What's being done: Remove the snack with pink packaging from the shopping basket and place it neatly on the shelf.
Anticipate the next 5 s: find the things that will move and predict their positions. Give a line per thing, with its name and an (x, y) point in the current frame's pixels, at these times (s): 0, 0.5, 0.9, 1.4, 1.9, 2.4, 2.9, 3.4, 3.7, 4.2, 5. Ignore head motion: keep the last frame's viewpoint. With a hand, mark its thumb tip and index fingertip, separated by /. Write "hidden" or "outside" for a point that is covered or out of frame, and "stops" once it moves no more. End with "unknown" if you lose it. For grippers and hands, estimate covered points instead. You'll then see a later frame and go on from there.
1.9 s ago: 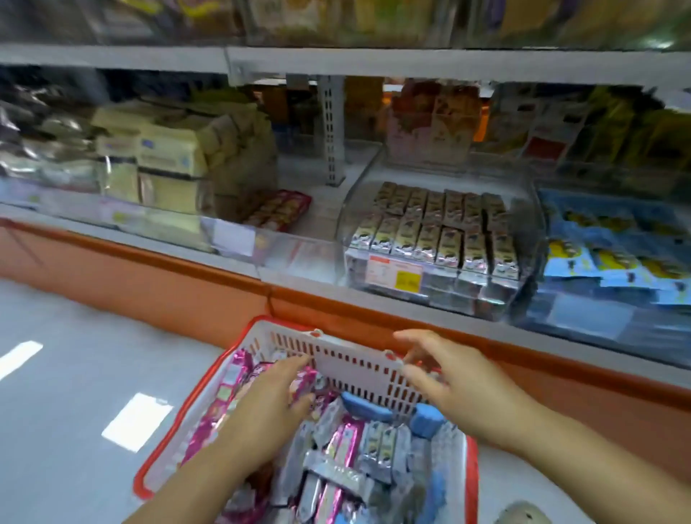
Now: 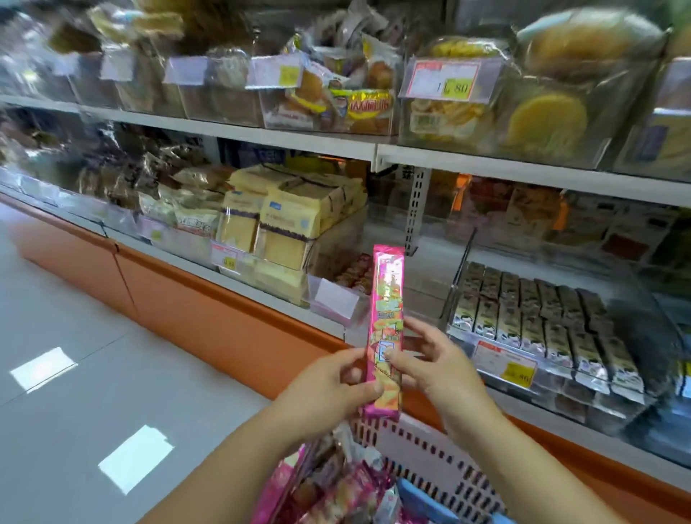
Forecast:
long pink snack pack: (385, 330) (382, 314) (379, 305) (377, 295) stops
long pink snack pack: (340, 497) (338, 495) (337, 494) (337, 494) (353, 498) (381, 375) (410, 234) (392, 302) stops
long pink snack pack: (275, 486) (275, 486) (275, 486) (275, 486) (275, 486) (275, 486) (275, 486) (275, 486) (275, 486) (298, 439) (342, 473)
left hand: (384, 371)/(389, 347) (336, 302)/(319, 263) unknown

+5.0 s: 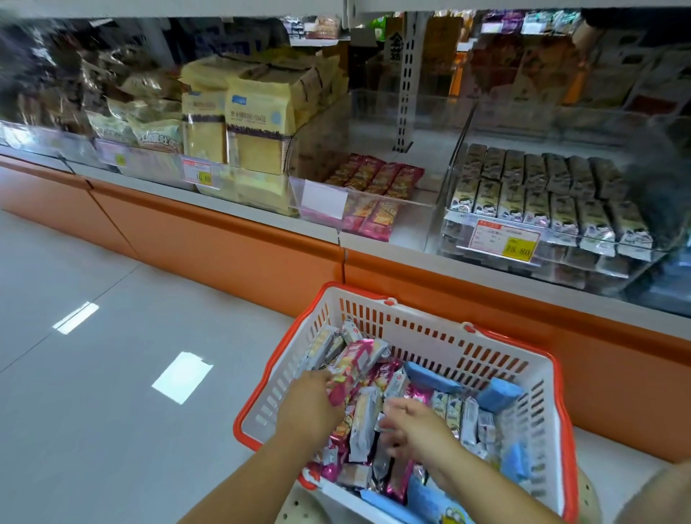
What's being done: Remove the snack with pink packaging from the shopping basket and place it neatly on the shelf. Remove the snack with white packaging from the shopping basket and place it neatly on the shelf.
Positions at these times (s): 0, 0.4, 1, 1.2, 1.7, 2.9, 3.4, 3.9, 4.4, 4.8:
long pink snack pack: (352, 367) (395, 330) (388, 140) (410, 172) (417, 217) (414, 204) stops
small white snack pack: (410, 437) (410, 437) hidden hidden hidden (409, 423) (427, 384) (513, 183) (470, 175) (468, 180)
left hand: (345, 403)/(341, 377) (389, 389)/(388, 351) (394, 157)/(382, 171) (423, 164)/(405, 177) (418, 188)/(399, 190) (375, 418)/(364, 383) (402, 365)/(404, 355) (496, 201)/(486, 189) (460, 183)/(464, 172) (461, 186)/(454, 156)
right hand: (381, 404)/(382, 398) (391, 346)/(387, 333) (480, 225)/(489, 176) (470, 237)/(485, 179) (472, 247)/(480, 215) (425, 431)/(421, 427) (451, 378)/(440, 376) (512, 198)/(535, 166) (475, 163)/(486, 154) (465, 170)/(494, 161)

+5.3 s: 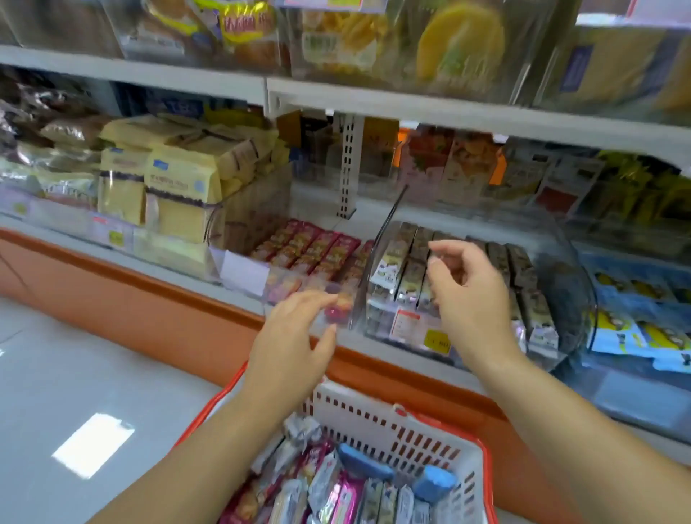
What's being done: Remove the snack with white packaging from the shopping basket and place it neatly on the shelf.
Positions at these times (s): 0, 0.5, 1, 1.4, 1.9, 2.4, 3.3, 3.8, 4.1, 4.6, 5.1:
small white snack pack: hidden (287, 514) outside (292, 520) outside (371, 403) (413, 278) stops
small white snack pack: (324, 481) (324, 481) (324, 481) (324, 481) (324, 481) (324, 481) (324, 481) (319, 489) (318, 488) (333, 489) (397, 418)
left hand: (332, 322)/(337, 291) outside/(292, 519) outside outside outside (372, 446)/(372, 397) (315, 361)/(330, 326) outside/(282, 505) (259, 523)/(278, 496) (310, 493)/(313, 439) (360, 392)/(366, 353)
right hand: (434, 256)/(428, 242) outside outside outside outside (376, 413)/(379, 386) (422, 313)/(411, 304) (308, 510)/(322, 477) (307, 511)/(306, 488) (372, 487)/(354, 480) (420, 435)/(424, 397)

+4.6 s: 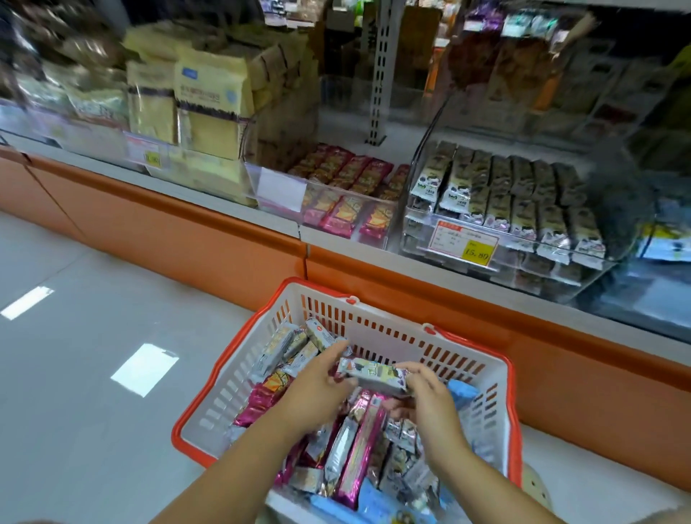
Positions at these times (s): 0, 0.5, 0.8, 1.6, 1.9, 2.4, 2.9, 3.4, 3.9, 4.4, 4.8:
small white snack pack: (374, 376) (448, 302) (543, 182) (487, 187) stops
small white snack pack: (320, 441) (320, 441) (320, 441) (320, 441) (320, 441) (323, 422) (375, 369) (541, 234) (513, 193) stops
left hand: (353, 377)/(354, 336) (410, 280)/(416, 246) (414, 199)/(403, 145) (336, 365)/(345, 338) (308, 415)/(322, 390) (310, 418)/(316, 393) (371, 396)/(368, 378) (528, 292)/(499, 232) (429, 226)/(409, 159) (368, 351)/(380, 318) (322, 428)/(332, 399)
right hand: (408, 377)/(392, 370) (469, 317)/(477, 281) (543, 188)/(553, 174) (395, 369)/(387, 348) (345, 408)/(346, 381) (322, 410)/(329, 397) (400, 361)/(393, 341) (516, 239)/(545, 186) (522, 184)/(522, 176) (415, 346)/(402, 336) (355, 410)/(358, 394)

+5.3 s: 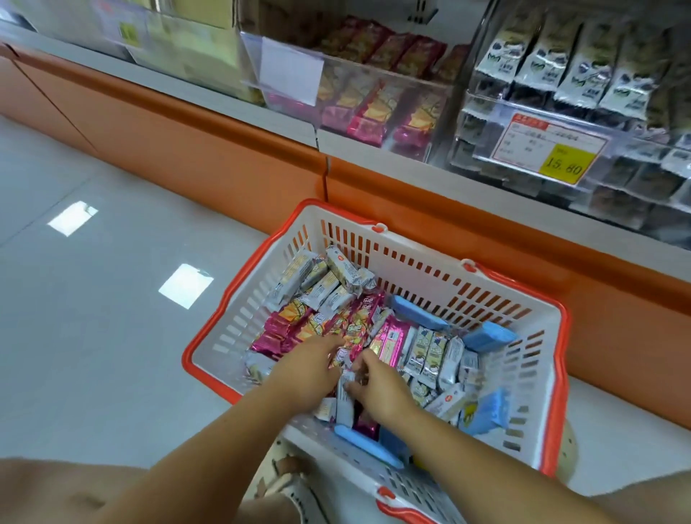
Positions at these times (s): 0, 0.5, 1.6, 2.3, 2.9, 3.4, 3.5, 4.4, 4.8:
small white snack pack: (347, 394) (423, 338) outside (690, 80) stops
small white snack pack: (343, 268) (343, 268) (343, 268) (343, 268) (346, 268) (392, 264) (419, 267) outside outside
left hand: (337, 365)/(345, 332) (416, 368)/(425, 352) (502, 136)/(522, 27) (327, 302)/(341, 261) (309, 311)/(315, 279) (369, 248)/(355, 223) (399, 244)/(393, 219) (618, 136)/(655, 40) (469, 188)/(501, 138)
right hand: (344, 383)/(354, 373) (441, 319)/(441, 309) outside (403, 298)/(400, 273) (346, 278)/(356, 271) (407, 280)/(406, 263) (427, 291)/(426, 267) outside (671, 176)/outside

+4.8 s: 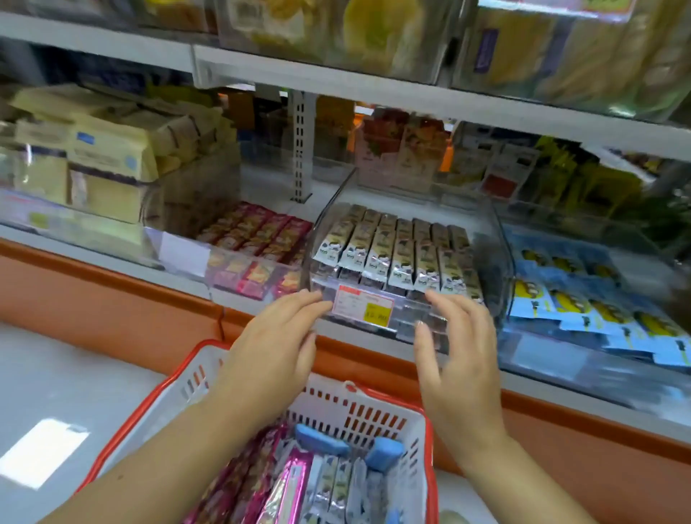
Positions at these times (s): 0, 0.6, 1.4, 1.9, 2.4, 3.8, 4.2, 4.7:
small white snack pack: hidden (232, 434) (262, 433) (364, 429) (478, 290) hidden hidden (461, 291)
small white snack pack: (204, 432) (204, 432) hidden hidden hidden (205, 443) (228, 441) (277, 427)
left hand: (308, 341)/(324, 306) (180, 502)/(187, 448) (245, 415)/(249, 410) (340, 395)/(354, 384) (445, 309)/(455, 261) (183, 494)/(187, 443) (191, 468)/(192, 435) (267, 412)/(269, 401)
right hand: (407, 331)/(413, 298) (220, 460)/(241, 420) (253, 459)/(264, 422) (357, 475)/(361, 428) (462, 327)/(478, 297) (201, 440)/(210, 414) (225, 457)/(227, 445) (280, 460)/(278, 424)

